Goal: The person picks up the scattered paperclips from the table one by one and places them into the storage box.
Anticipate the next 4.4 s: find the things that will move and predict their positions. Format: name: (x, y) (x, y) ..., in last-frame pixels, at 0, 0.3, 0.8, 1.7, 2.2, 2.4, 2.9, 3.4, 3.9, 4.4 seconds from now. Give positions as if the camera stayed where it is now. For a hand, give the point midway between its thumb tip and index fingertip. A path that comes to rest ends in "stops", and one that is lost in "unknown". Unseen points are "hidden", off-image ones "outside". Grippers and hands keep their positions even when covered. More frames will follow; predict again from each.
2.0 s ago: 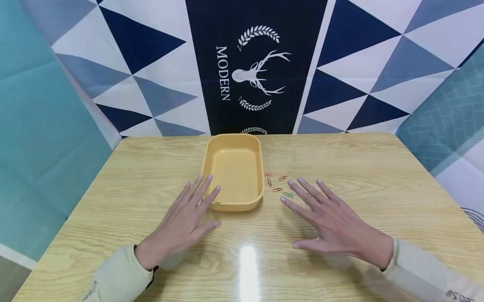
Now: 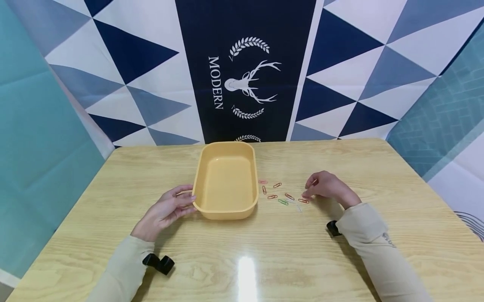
pink paperclip: (309, 196) (309, 196) (308, 195) (309, 181) (277, 174) (264, 174) (238, 176) (231, 179) (231, 179) (227, 195)
right hand: (313, 192) (313, 193) (315, 196) (314, 177) (284, 171) (270, 169) (245, 172) (237, 176) stops

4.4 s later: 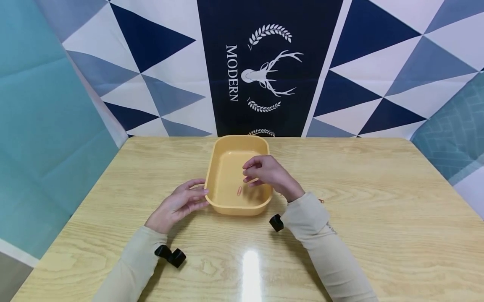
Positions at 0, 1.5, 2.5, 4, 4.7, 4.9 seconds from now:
right hand: (252, 171) (308, 161) (330, 182) (330, 196) (332, 192) (332, 189)

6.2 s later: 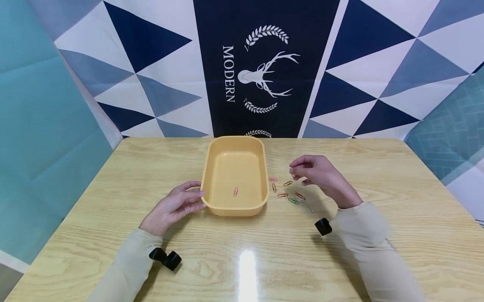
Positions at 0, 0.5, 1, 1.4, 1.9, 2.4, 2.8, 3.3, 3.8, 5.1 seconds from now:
red paperclip: (293, 175) (268, 174) (252, 176) (252, 178) (252, 194) stops
right hand: (298, 169) (273, 168) (258, 172) (257, 174) (259, 173) (259, 173) (265, 166) (290, 156) (313, 168) (321, 202)

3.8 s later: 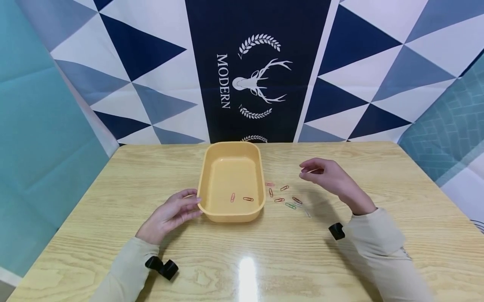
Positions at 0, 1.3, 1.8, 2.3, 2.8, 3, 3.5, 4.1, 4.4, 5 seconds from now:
white paperclip: (307, 212) (307, 212) (313, 211) (316, 209) (315, 207) (315, 206) (314, 198) (305, 183) (290, 178) (258, 177)
right hand: (308, 172) (317, 205) (322, 207) (325, 209) (325, 210) (326, 210) (324, 197) (311, 180) (297, 175) (264, 174)

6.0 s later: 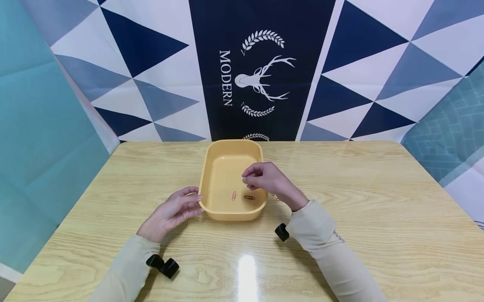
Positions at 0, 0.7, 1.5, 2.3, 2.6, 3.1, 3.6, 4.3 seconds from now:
white paperclip: (245, 183) (249, 202) stops
right hand: (252, 180) (251, 180) (268, 168) (311, 171) (311, 180) (308, 195) (311, 196) (314, 193)

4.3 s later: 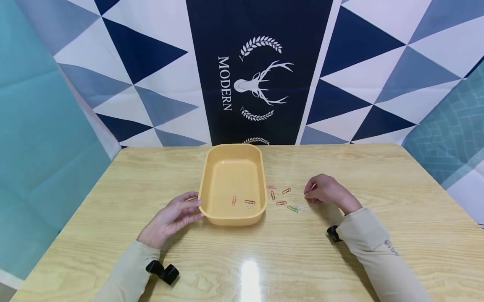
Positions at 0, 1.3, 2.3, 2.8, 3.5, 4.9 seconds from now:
red paperclip: (306, 197) (284, 187) (238, 189) (235, 195) (235, 196) (229, 211)
right hand: (314, 197) (290, 183) (243, 183) (240, 189) (241, 190) (253, 174)

